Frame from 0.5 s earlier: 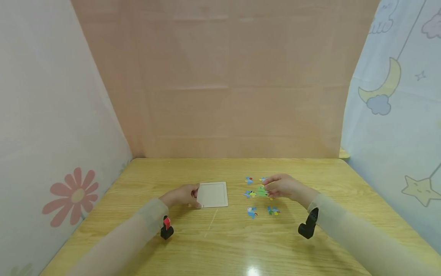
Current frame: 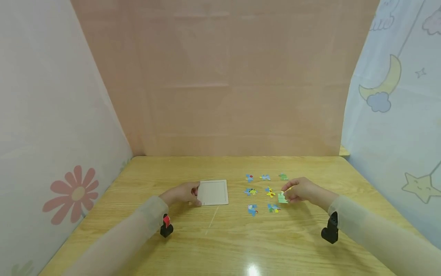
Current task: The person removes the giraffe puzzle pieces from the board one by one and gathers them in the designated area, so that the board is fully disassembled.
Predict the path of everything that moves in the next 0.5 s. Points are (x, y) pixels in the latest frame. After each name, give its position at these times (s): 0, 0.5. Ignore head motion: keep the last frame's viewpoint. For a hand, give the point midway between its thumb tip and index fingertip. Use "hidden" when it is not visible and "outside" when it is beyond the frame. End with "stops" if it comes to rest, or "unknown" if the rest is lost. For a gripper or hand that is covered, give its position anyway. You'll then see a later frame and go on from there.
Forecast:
green puzzle piece: (283, 198) (295, 207)
right hand: (288, 196) (300, 206)

